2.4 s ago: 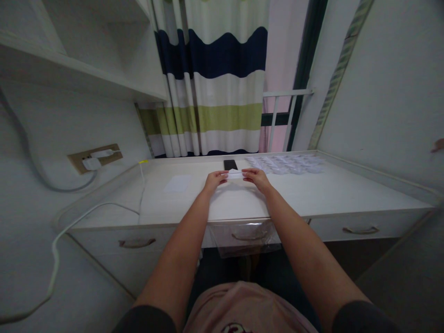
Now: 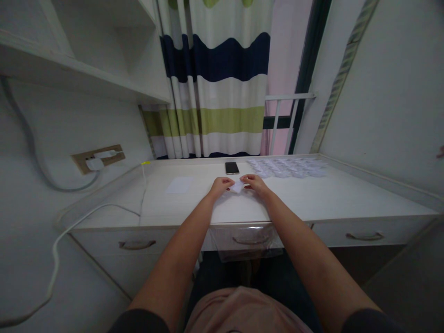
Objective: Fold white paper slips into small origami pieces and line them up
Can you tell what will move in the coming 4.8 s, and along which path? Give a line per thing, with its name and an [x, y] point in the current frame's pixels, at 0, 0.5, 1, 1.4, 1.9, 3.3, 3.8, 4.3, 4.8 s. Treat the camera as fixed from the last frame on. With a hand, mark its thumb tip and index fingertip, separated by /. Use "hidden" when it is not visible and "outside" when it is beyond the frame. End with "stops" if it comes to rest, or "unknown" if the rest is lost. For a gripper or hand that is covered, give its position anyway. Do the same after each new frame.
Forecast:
left hand: [237, 183]/[235, 184] [235, 179]/[234, 181] [231, 174]/[232, 178] [236, 181]/[235, 183] [239, 187]/[235, 186] [241, 185]/[234, 181] [238, 185]/[237, 178] [233, 182]/[235, 176] [236, 179]/[238, 175]

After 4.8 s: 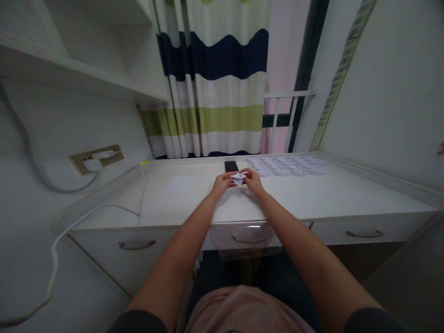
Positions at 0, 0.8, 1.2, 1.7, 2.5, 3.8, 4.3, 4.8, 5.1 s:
folded white paper slip: [238, 179] [235, 177] [235, 177] [238, 184] [239, 183] [237, 178] [237, 177] [232, 184] [233, 188]
left hand: [235, 178]/[237, 174] [231, 175]/[234, 174] [233, 177]/[232, 172] [238, 182]/[237, 183] [238, 179]/[235, 186] [234, 185]/[236, 180] [234, 179]/[234, 178] [230, 181]/[230, 178] [235, 183]/[232, 181]
right hand: [242, 178]/[239, 174] [239, 176]/[240, 173] [239, 176]/[240, 174] [237, 177]/[238, 179] [238, 175]/[239, 178] [237, 184]/[238, 179] [238, 179]/[241, 177] [236, 181]/[235, 180] [233, 184]/[235, 183]

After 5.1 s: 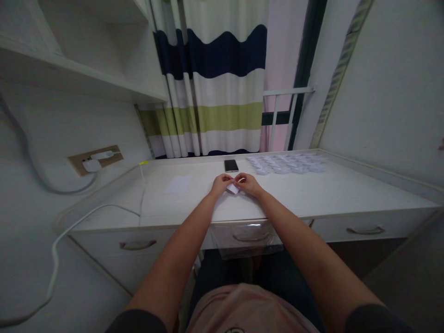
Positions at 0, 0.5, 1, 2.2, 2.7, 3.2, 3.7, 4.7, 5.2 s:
folded white paper slip: [233, 187] [233, 185] [233, 185] [235, 181] [234, 175] stops
left hand: [235, 181]/[232, 180] [236, 178]/[231, 178] [235, 179]/[230, 178] [235, 178]/[233, 177] [231, 177]/[231, 172] [232, 175]/[231, 169] [233, 175]/[232, 174] stops
right hand: [232, 183]/[235, 182] [235, 180]/[236, 180] [232, 180]/[235, 180] [236, 177]/[238, 176] [239, 178]/[239, 173] stops

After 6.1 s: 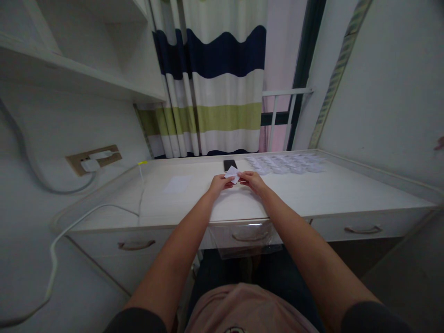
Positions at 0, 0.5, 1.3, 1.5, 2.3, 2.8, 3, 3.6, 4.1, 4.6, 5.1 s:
left hand: [236, 178]/[234, 178] [236, 176]/[235, 177] [232, 172]/[232, 176] [230, 171]/[231, 175] [235, 178]/[234, 174] stops

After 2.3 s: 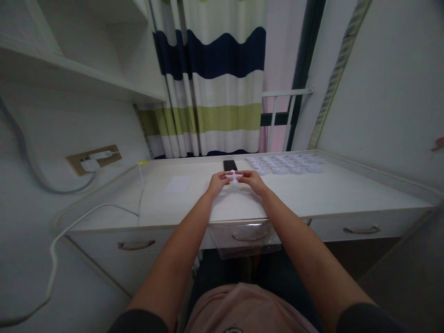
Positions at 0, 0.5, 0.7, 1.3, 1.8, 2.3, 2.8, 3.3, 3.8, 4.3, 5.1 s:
left hand: [235, 179]/[234, 174] [234, 180]/[234, 176] [234, 181]/[234, 176] [231, 180]/[232, 176] [231, 179]/[231, 176] [234, 181]/[232, 177] [233, 181]/[233, 178] [235, 182]/[234, 178] [236, 180]/[235, 181] [239, 182]/[237, 182] [240, 187]/[235, 184]

